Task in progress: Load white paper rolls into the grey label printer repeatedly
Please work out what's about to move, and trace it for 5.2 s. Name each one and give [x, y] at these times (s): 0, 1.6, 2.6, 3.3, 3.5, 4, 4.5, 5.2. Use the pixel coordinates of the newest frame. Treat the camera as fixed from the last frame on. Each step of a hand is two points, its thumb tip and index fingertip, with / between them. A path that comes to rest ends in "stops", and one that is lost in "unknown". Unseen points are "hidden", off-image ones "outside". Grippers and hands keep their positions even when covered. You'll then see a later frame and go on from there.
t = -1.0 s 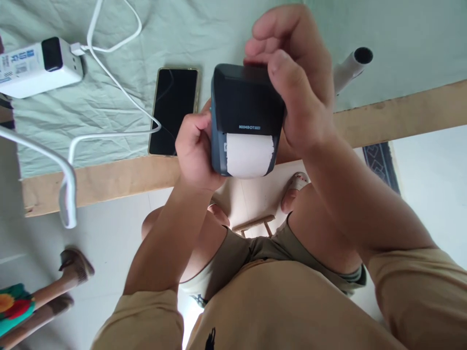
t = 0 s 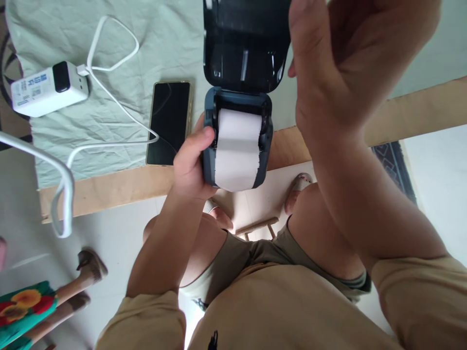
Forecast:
grey label printer: [239, 112] [245, 111] [249, 108] [243, 129] [242, 129] [231, 102] [241, 120] [236, 136]
white paper roll with narrow core: [239, 131] [442, 15] [384, 50] stops
white paper roll with wide black core: [336, 76] [336, 76] [340, 59] [253, 105] [247, 112] [229, 125] [241, 128] [237, 165]
left hand: [208, 119]/[224, 121] [215, 119]/[231, 111] [216, 115]/[236, 111] [220, 120]/[228, 106] [218, 120]/[228, 106] [223, 135]/[215, 100] [229, 138]/[218, 98] [220, 132]/[224, 112]

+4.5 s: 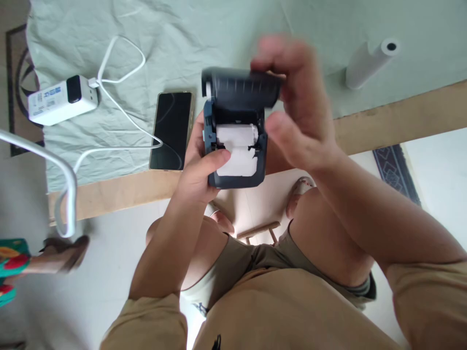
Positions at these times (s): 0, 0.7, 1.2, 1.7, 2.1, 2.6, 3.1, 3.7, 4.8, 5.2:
grey label printer: [237, 128] [233, 143] [231, 140] [232, 140] [227, 141] [242, 121] [247, 128] [238, 121] [244, 118] [242, 118]
white paper roll with narrow core: [371, 63] [371, 63] [371, 63] [371, 63] [371, 63] [371, 63] [371, 63] [371, 63] [370, 58] [335, 73]
white paper roll with wide black core: [236, 136] [235, 171] [230, 163] [231, 166] [224, 162] [240, 136] [249, 142] [341, 59] [291, 98] [291, 98]
left hand: [226, 145]/[216, 108] [217, 139]/[222, 120] [190, 118]/[224, 117] [196, 128]/[213, 128] [198, 136]/[205, 142] [219, 131]/[232, 120] [227, 137]/[240, 128] [209, 126]/[225, 128] [214, 125]/[232, 121] [208, 124]/[232, 120]
right hand: [261, 118]/[246, 56] [239, 152]/[237, 100] unknown

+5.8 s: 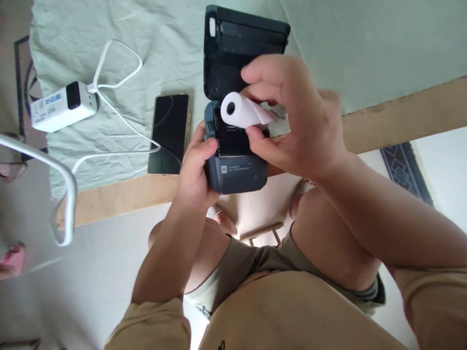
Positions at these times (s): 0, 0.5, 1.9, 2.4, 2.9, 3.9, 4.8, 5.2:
grey label printer: [238, 141] [235, 131] [248, 136] [247, 134] [236, 139] [233, 140] [229, 141] [230, 135]
white paper roll with narrow core: [247, 111] [230, 129] [249, 155] [249, 152] [243, 178] [230, 176] [222, 169] [230, 150]
left hand: [210, 133]/[224, 118] [211, 132]/[221, 120] [245, 180]/[223, 112] [244, 190]/[209, 102] [222, 175]/[200, 98] [187, 121]/[227, 121] [198, 129]/[211, 141] [184, 122]/[223, 126]
right hand: [255, 129]/[240, 95] [254, 125]/[241, 133] [275, 111]/[248, 93] [278, 123]/[247, 71] [244, 144]/[237, 82] [234, 138]/[242, 92] [241, 160]/[236, 86] [246, 136]/[241, 79]

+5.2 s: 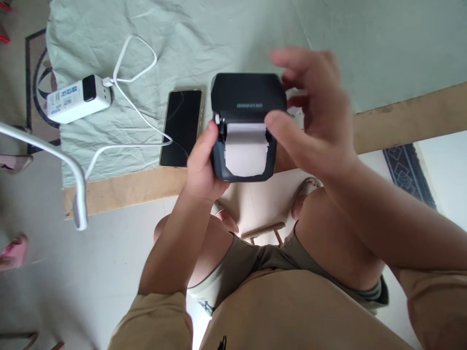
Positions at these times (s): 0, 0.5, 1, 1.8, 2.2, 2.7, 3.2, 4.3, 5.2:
grey label printer: [247, 126] [260, 114] [265, 118] [260, 115] [260, 114] [258, 114] [259, 115] [257, 119] [254, 111]
white paper roll with narrow core: [246, 141] [259, 134] [267, 138] [380, 31] [337, 68] stops
white paper roll with wide black core: [307, 89] [307, 89] [307, 89] [307, 89] [307, 89] [308, 87] [301, 95] [297, 94] [254, 130]
left hand: [202, 113]/[240, 119] [234, 122]/[249, 118] [234, 125]/[251, 124] [229, 122]/[250, 120] [225, 123]/[247, 121] [224, 122]/[246, 123] [228, 120]/[248, 121] [229, 120]/[248, 118] [238, 131]/[242, 125]
right hand: [263, 127]/[261, 73] [274, 116]/[274, 116] [272, 147]/[269, 123] [338, 66]/[362, 7] [330, 88]/[339, 37] [296, 104]/[299, 64] [294, 108]/[290, 84] [287, 123]/[279, 70] [249, 163]/[249, 156]

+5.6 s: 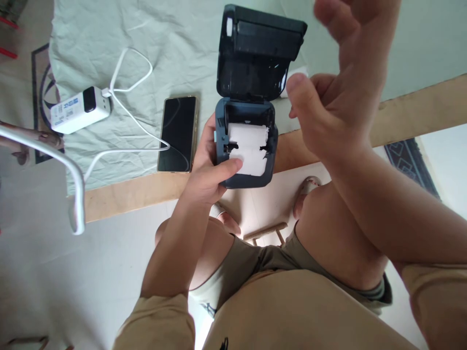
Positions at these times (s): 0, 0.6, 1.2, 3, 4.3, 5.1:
grey label printer: [248, 119] [232, 134] [239, 142] [242, 142] [250, 123] [250, 123]
white paper roll with wide black core: [248, 137] [238, 165] [243, 175] [239, 172] [375, 38] [351, 58]
left hand: [245, 154]/[233, 117] [213, 141]/[218, 117] [229, 151]/[233, 136] [204, 122]/[233, 124] [226, 131]/[243, 124] [222, 129]/[240, 125]
right hand: [295, 85]/outside [253, 142]/[240, 115] [244, 154]/[244, 97] [254, 161]/[253, 95] [409, 15]/[317, 40] [327, 81]/[342, 22]

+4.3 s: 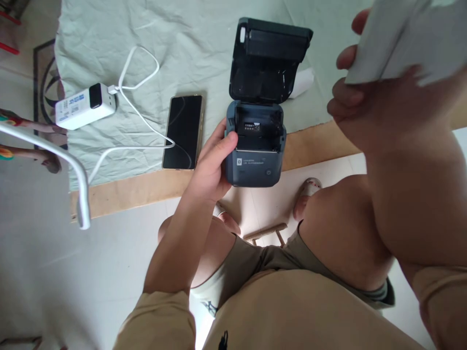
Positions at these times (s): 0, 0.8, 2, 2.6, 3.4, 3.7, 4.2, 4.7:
grey label printer: [258, 122] [258, 121] [256, 123] [257, 120] [256, 119] [260, 123] [249, 136] [248, 142]
white paper roll with narrow core: [303, 83] [303, 83] [290, 95] [256, 132] [257, 144] [261, 152] [253, 164] [251, 175]
white paper roll with wide black core: [383, 41] [359, 59] stops
left hand: [235, 128]/[251, 122] [230, 127]/[247, 123] [235, 127]/[247, 121] [239, 128]/[248, 123] [251, 144]/[236, 109] [255, 157]/[241, 109] [245, 154]/[235, 123] [233, 134]/[238, 118]
right hand: [416, 19]/[324, 42] [332, 82]/[349, 25] [291, 119]/[287, 74] [270, 131]/[269, 137] [265, 149]/[266, 120] [311, 84]/[309, 32] [272, 140]/[264, 131] [260, 150]/[254, 101]

